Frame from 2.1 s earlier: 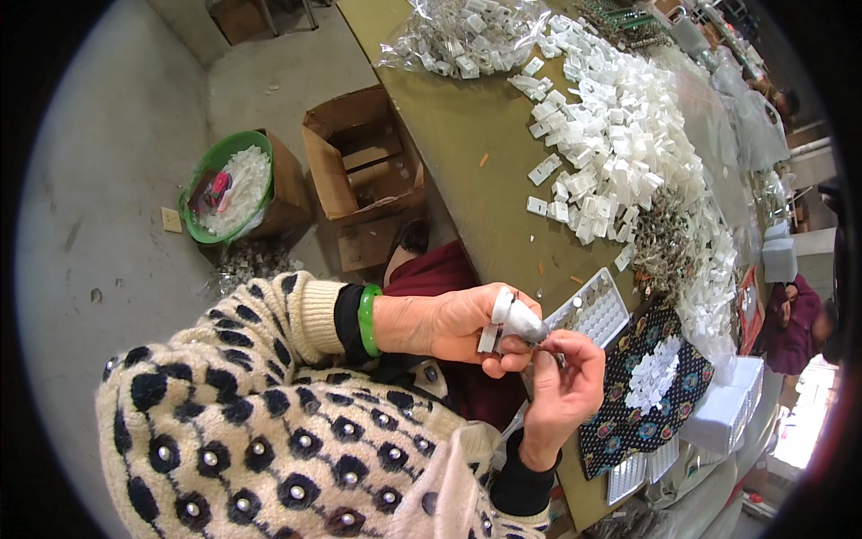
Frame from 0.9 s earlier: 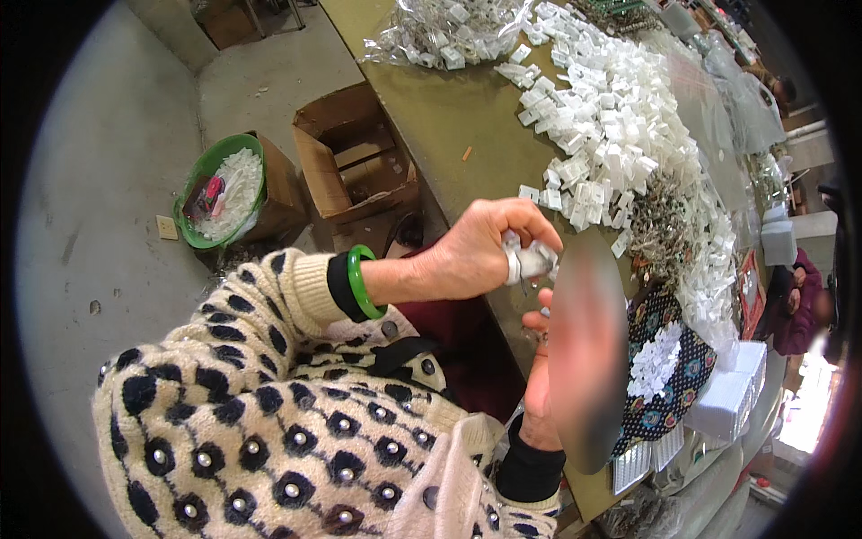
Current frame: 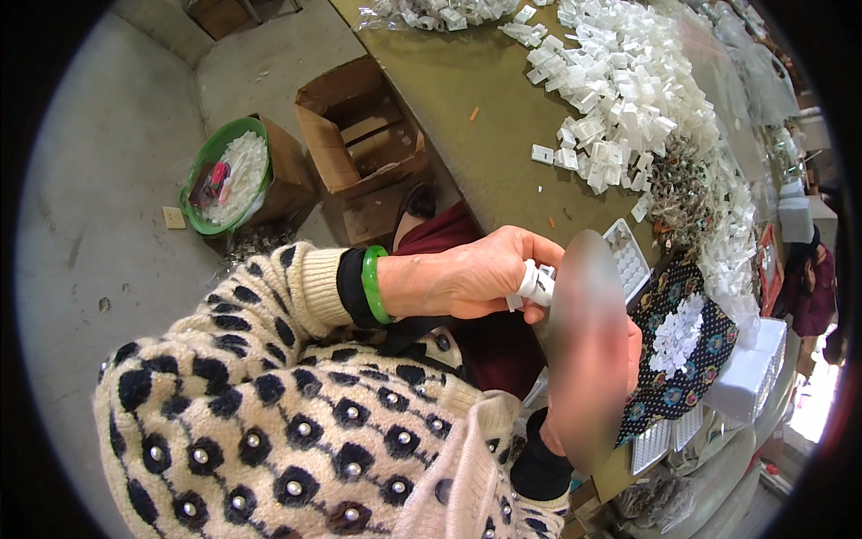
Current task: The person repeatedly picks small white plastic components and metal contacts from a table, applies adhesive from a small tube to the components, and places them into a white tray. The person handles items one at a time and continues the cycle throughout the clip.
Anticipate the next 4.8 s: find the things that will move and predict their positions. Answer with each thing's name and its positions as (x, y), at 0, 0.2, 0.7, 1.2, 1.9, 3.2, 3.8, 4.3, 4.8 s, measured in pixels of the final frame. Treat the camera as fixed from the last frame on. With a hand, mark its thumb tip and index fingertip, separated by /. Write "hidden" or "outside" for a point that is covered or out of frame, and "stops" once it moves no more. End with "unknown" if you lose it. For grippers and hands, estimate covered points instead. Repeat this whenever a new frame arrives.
white plastic casing: hidden (589, 290) (584, 284) (586, 279) (582, 277) (572, 299) (560, 271) (574, 274) (580, 284)
small metal contact with wired LED: (584, 303) (589, 305) (591, 311) (582, 301) (581, 297) hidden (551, 288) (562, 293) (568, 302)
left hand: (564, 295)/(587, 282) (564, 309)/(584, 295) (564, 302)/(580, 282) (569, 310)/(577, 284) (568, 297)/(567, 275) (556, 312)/(563, 298) (551, 292)/(552, 284) (559, 295)/(565, 285) (567, 314)/(573, 291)
right hand: (590, 317)/(598, 311) (589, 313)/(596, 312) (594, 320)/(597, 318) (584, 316)/(590, 304) (575, 320)/(581, 309) (557, 309)/(562, 300) (599, 294)/(604, 295) (590, 311)/(593, 298) (579, 314)/(587, 300)

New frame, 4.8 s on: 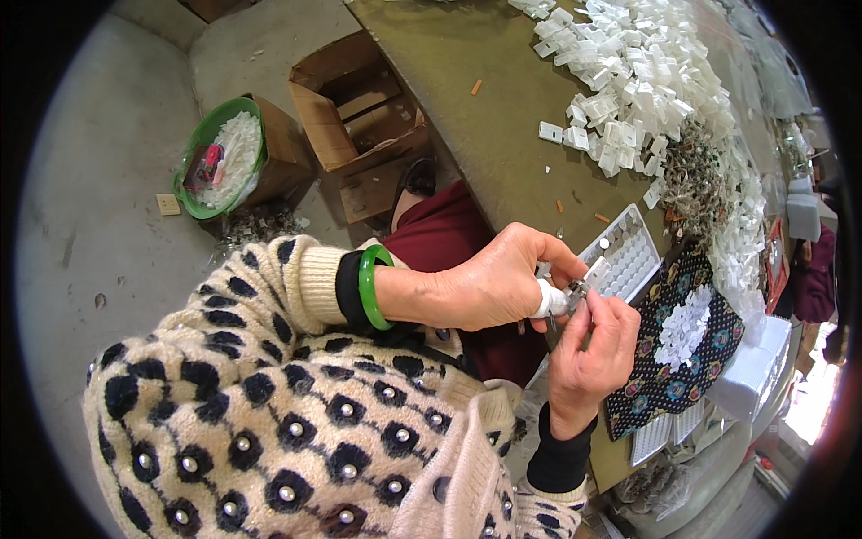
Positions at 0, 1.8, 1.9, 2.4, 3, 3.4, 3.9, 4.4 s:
white plastic casing: (590, 276) (594, 278) (595, 280) (592, 289) (596, 291) (602, 298) (592, 308) (577, 304)
small metal contact with wired LED: (575, 292) (581, 300) (580, 301) (575, 308) (577, 311) (579, 308) (582, 314) (562, 327)
silver button cells: (583, 290) (599, 300) (598, 299) (582, 300) hidden hidden hidden hidden
left hand: (574, 306)/(580, 280) (573, 289)/(583, 279) (570, 293)/(583, 281) (570, 296)/(581, 292) (573, 307)/(577, 299) (571, 296)/(578, 292) (576, 293)/(583, 289) (562, 295)/(567, 288)
right hand: (586, 305)/(596, 291) (600, 305)/(611, 302) (597, 302)/(609, 299) (581, 308)/(594, 305) (594, 305)/(619, 266) (608, 304)/(622, 293) (573, 320)/(601, 288) (563, 319)/(584, 290)

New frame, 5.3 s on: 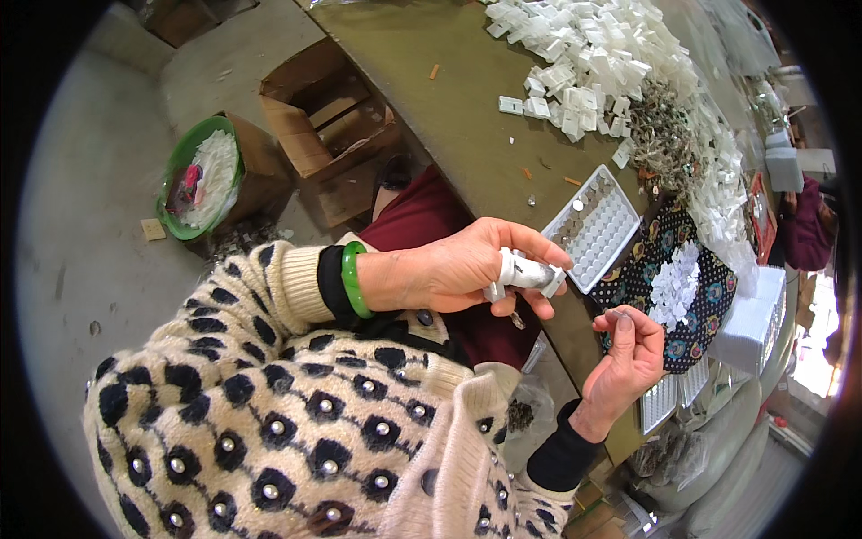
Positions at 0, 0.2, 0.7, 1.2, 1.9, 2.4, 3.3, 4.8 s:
white plastic casing: (554, 282) (551, 285) (556, 280) (547, 281) (520, 124) hidden hidden hidden
small metal contact with wired LED: hidden hidden hidden hidden hidden hidden (696, 182) (575, 249)
small white plastic cover: (614, 314) (578, 295) (566, 282) hidden hidden hidden hidden hidden
left hand: (544, 271)/(567, 265) (543, 274)/(563, 268) (545, 266)/(562, 265) (544, 267)/(553, 268) (555, 159)/(551, 147) outside (536, 216)/(550, 203) (565, 255)/(577, 239)
right hand: (625, 315)/(625, 314) (582, 299)/(587, 298) (569, 289)/(574, 288) (555, 287)/(561, 284) (558, 303)/(563, 304) (605, 294)/(609, 298) (700, 175)/(695, 182) (576, 269)/(586, 257)

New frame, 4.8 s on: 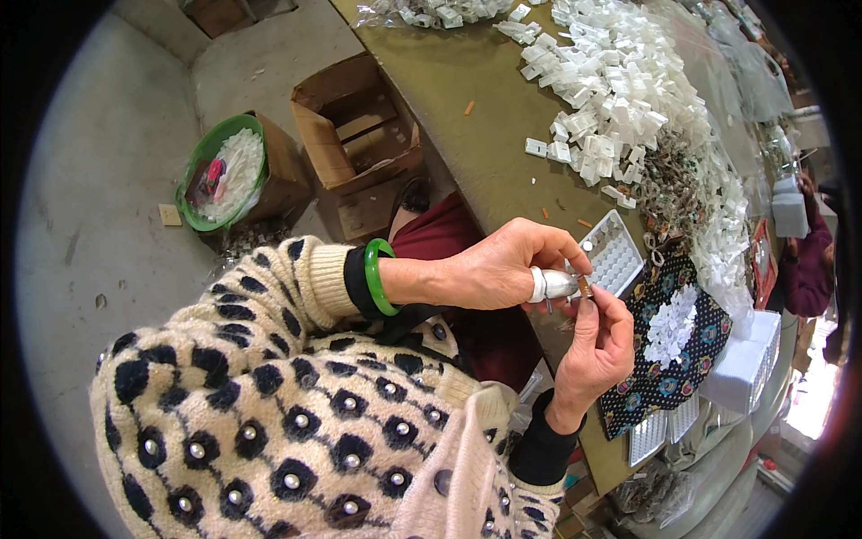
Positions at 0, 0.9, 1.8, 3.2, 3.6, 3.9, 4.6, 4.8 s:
white plastic casing: (536, 147) (536, 147) (536, 147) (582, 171) (579, 271) (599, 261) (583, 254) (588, 262)
small metal contact with wired LED: (582, 284) (567, 304) (561, 306) (609, 296) (597, 283) (602, 284) (596, 304) (585, 292)
left hand: (573, 290)/(584, 276) (560, 295)/(553, 304) (551, 287)/(546, 301) (567, 173)/(562, 164) (560, 264)/(575, 260) (572, 270)/(581, 258) (563, 263)/(572, 263) (563, 274)/(582, 261)
right hand: (580, 303)/(590, 293) (560, 309)/(570, 307) (561, 326)/(573, 323) (613, 297)/(614, 294) (609, 282)/(605, 275) (597, 300)/(606, 298) (594, 309)/(600, 309) (588, 299)/(597, 297)

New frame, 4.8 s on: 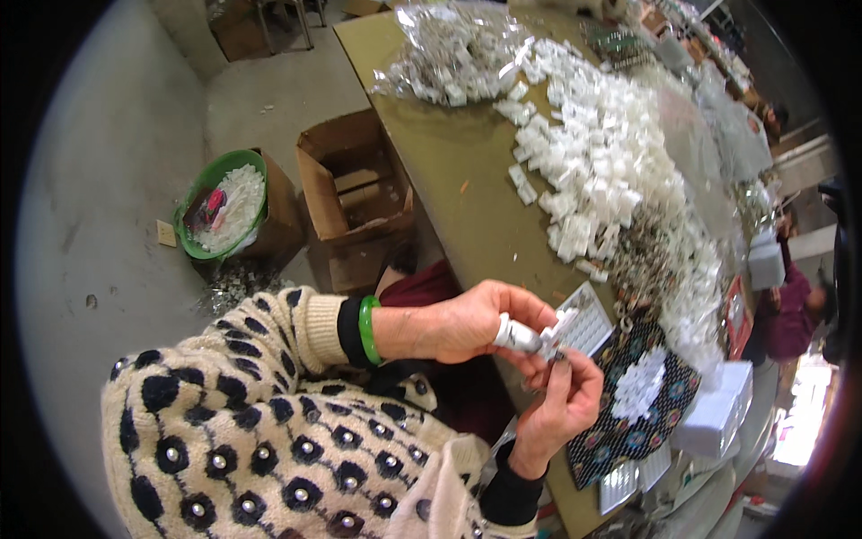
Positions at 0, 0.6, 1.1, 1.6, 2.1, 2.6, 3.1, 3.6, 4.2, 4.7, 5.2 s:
white plastic casing: (559, 329) (559, 347) (556, 334) (548, 348) (536, 325) (537, 320) (530, 321) (538, 329) (542, 312) (548, 327) (552, 340)
small metal contact with wired LED: (556, 354) (552, 365) (555, 360) (547, 361) (542, 345) (529, 339) (518, 334) (524, 338) (531, 325) (537, 343) (538, 353)
white battery tray: (582, 325) (582, 325) (582, 325) (582, 325) (582, 325) (582, 325) (563, 336) (567, 337) (562, 336) (574, 321) (574, 321)
silver button cells: hidden hidden hidden hidden hidden hidden hidden hidden (574, 317) (548, 343) (548, 353)
left hand: (536, 339)/(555, 327) (535, 361)/(553, 342) (541, 362)/(549, 343) (540, 360)/(539, 343) (532, 338)/(536, 332) (524, 333)/(530, 324) (526, 334)/(525, 331) (522, 338)/(534, 338) (529, 330)/(541, 323) (535, 349)/(549, 331) (536, 360)/(548, 345)
right hand: (559, 361)/(566, 359) (557, 369)/(559, 369) (548, 373)/(553, 368) (543, 368)/(553, 366) (542, 357)/(545, 367) (539, 367)/(538, 359) (596, 301)/(600, 295) (601, 317)/(603, 315) (583, 318)/(586, 313) (547, 352)/(556, 342) (547, 360)/(557, 354)

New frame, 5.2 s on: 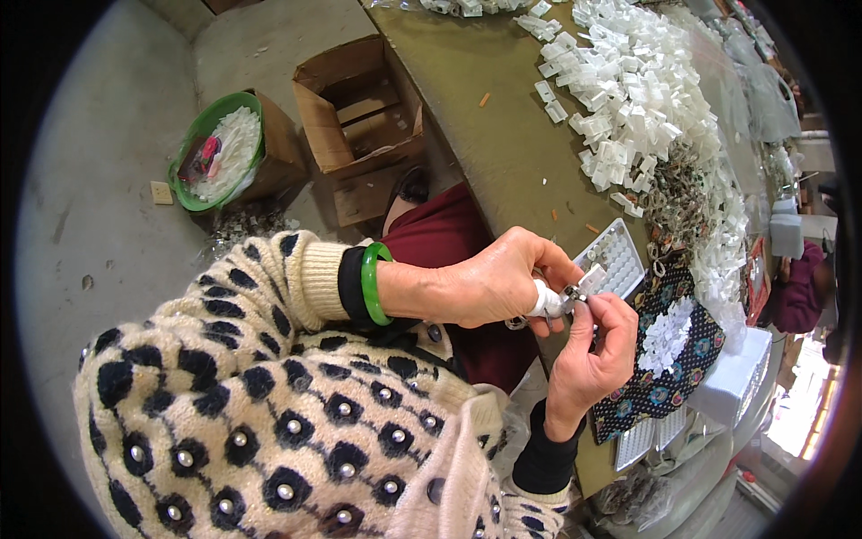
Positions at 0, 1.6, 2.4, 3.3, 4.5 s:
white plastic casing: (587, 283) (595, 279) (598, 295) (592, 312) (559, 319)
small metal contact with wired LED: (570, 296) (580, 299) (576, 307) (577, 319) (544, 331)
left hand: (568, 305)/(580, 287) (571, 282)/(581, 280) (570, 307)/(581, 300) (575, 308)/(580, 303) (558, 305)/(565, 300)
right hand: (578, 304)/(591, 298) (594, 301)/(607, 298) (582, 308)/(601, 285) (598, 309)/(609, 309) (671, 324)/(680, 303)

